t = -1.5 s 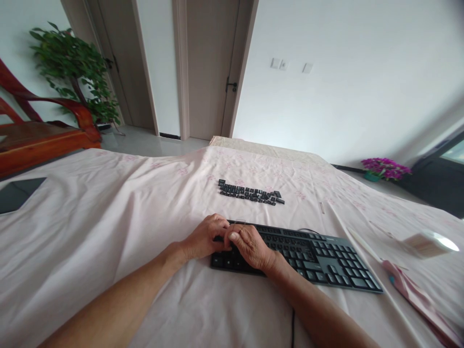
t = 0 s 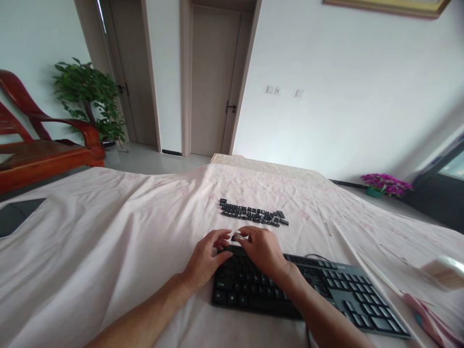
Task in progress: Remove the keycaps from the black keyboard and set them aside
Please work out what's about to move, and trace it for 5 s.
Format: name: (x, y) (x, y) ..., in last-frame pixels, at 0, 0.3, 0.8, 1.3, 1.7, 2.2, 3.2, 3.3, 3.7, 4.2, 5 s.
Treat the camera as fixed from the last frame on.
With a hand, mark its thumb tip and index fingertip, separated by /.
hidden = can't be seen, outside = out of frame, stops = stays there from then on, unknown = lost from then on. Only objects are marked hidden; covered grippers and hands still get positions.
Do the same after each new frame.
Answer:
small metal prying tool: (240, 235) (241, 201) (238, 196) (235, 191) (248, 234) (259, 244) (278, 272) (286, 275) (254, 250) (253, 252) (252, 207)
black keycap: (235, 238) (235, 203) (230, 200) stops
black keycap: hidden hidden hidden hidden hidden hidden hidden hidden (240, 252) (238, 253) (245, 213)
left hand: (230, 252)/(230, 232) (223, 247)/(229, 237) (224, 246)/(232, 241) (224, 246)/(232, 243) (226, 252)/(235, 251) (239, 272)/(239, 271) (247, 277)/(243, 278) (248, 281)/(247, 270) (242, 263)/(242, 246) (239, 255)/(233, 228) (230, 248)/(234, 234)
right hand: (238, 235)/(236, 235) (239, 202)/(238, 202) (233, 199)/(232, 199) (233, 189)/(233, 197) (249, 219)/(244, 222) (247, 254)/(238, 266) (259, 271)/(246, 279) (263, 266)/(248, 273) (256, 253)/(243, 246) (244, 255)/(242, 254) (247, 213)/(246, 213)

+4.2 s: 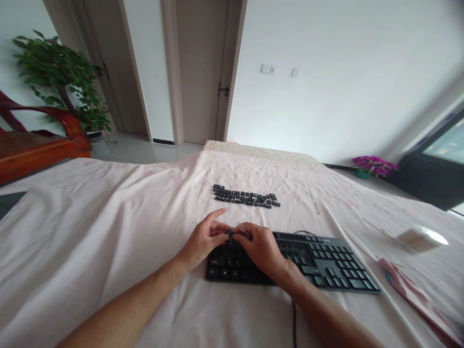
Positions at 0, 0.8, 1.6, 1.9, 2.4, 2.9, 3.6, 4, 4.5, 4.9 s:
small metal prying tool: (245, 231) (244, 190) hidden hidden (243, 200) (252, 237) (257, 239) (273, 248) (250, 231) (238, 230)
black keycap: (231, 233) (237, 195) (228, 187) stops
left hand: (231, 235)/(226, 210) (222, 229)/(226, 216) (219, 231)/(226, 221) (219, 230)/(226, 221) (220, 230)/(227, 223) (235, 232)/(244, 230) (242, 257)/(237, 258) (248, 256)/(244, 256) (238, 242)/(242, 223) (239, 237)/(236, 215)
right hand: (237, 234)/(234, 234) (239, 196)/(238, 196) (231, 185)/(230, 186) (230, 185)/(230, 187) (241, 188)/(236, 195) (252, 227)/(242, 237) (245, 243)/(237, 254) (258, 249)/(247, 258) (257, 233)/(244, 226) (242, 237)/(240, 237)

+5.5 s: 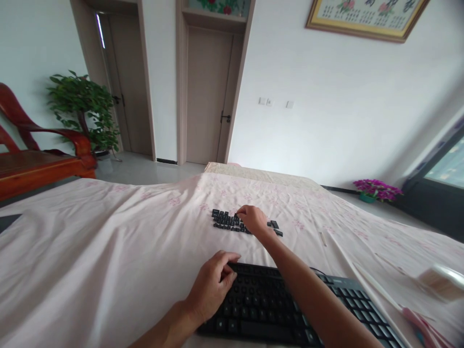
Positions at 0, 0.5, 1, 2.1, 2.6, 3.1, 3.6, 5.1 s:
small metal prying tool: (241, 214) (238, 209) (235, 204) (265, 269) (276, 289) (289, 297) (251, 274) (243, 208)
black keycap: hidden hidden hidden hidden hidden hidden (243, 277) (238, 212)
left hand: (232, 274)/(241, 259) (232, 274)/(244, 262) (231, 275)/(243, 265) (247, 301)/(247, 296) (250, 301)/(248, 300) (250, 293)/(252, 292) (239, 279)/(240, 256) (237, 283)/(245, 265)
right hand: (241, 214)/(239, 214) (235, 211)/(233, 212) (235, 203)/(235, 211) (254, 278)/(245, 289) (262, 291)/(253, 303) (271, 294)/(256, 296) (250, 279)/(242, 271) (242, 210)/(241, 210)

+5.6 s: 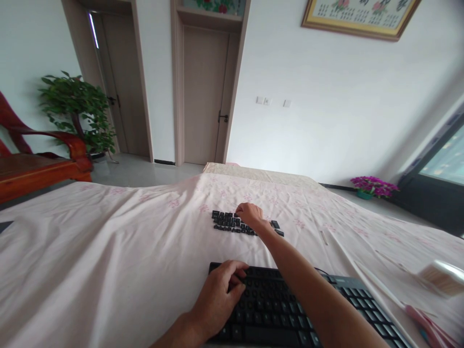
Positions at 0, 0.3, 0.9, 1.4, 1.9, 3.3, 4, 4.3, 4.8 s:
small metal prying tool: (245, 209) (246, 210) (249, 211) (297, 262) (297, 286) (309, 319) (265, 292) (270, 272) (253, 217)
black keycap: hidden hidden hidden hidden hidden (262, 293) (256, 290) (261, 269) (247, 219)
left hand: (240, 287)/(248, 269) (239, 287)/(249, 270) (241, 287)/(250, 275) (246, 293)/(256, 282) (258, 306)/(267, 297) (261, 295)/(260, 270) (258, 281)/(254, 262) (253, 273)/(255, 264) (254, 294)/(265, 292)
right hand: (240, 214)/(238, 214) (238, 214)/(236, 215) (243, 213)/(238, 224) (282, 266)/(270, 267) (282, 286)/(267, 302) (282, 300)/(267, 292) (258, 292)/(253, 292) (266, 272)/(260, 270) (250, 219)/(249, 219)

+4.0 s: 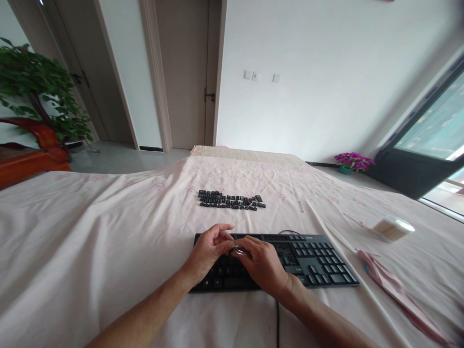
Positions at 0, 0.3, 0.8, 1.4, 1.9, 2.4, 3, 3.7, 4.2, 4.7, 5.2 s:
small metal prying tool: (241, 250) (247, 235) (236, 192) hidden hidden (247, 194) (267, 240) (253, 251) (258, 246) (268, 261) (271, 269)
black keycap: (234, 249) (239, 233) (230, 194) (225, 192) stops
left hand: (235, 241)/(233, 228) (231, 236)/(234, 230) (232, 253)/(242, 251) (232, 254)/(243, 253) (232, 254)/(242, 254) (233, 254)/(242, 253) (235, 257)/(244, 252) (243, 260)/(242, 267) (246, 263)/(241, 265) (251, 259)/(247, 268) (253, 262)/(248, 274)
right hand: (235, 251)/(232, 251) (243, 235)/(238, 234) (233, 194)/(233, 195) (227, 190)/(228, 192) (226, 191)/(227, 193) (241, 192)/(234, 198) (257, 241)/(247, 249) (243, 259)/(241, 270) (248, 249)/(245, 265) (256, 261)/(249, 271) (262, 268)/(253, 277)

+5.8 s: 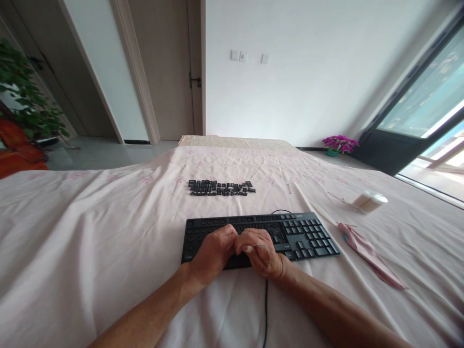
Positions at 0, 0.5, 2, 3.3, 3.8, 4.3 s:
small metal prying tool: (257, 246) (258, 246) (263, 234) (254, 230) (248, 235) (259, 245)
black keycap: hidden hidden hidden (216, 244) (230, 231) (229, 228)
left hand: (242, 242)/(238, 253) (239, 242)/(238, 251) (237, 247)/(238, 240) (216, 255)/(221, 247) (230, 226)/(234, 236) (229, 224)/(233, 236)
right hand: (247, 246)/(240, 254) (247, 244)/(240, 252) (253, 229)/(241, 231) (249, 230)/(237, 225) (244, 232)/(232, 228) (251, 239)/(238, 235)

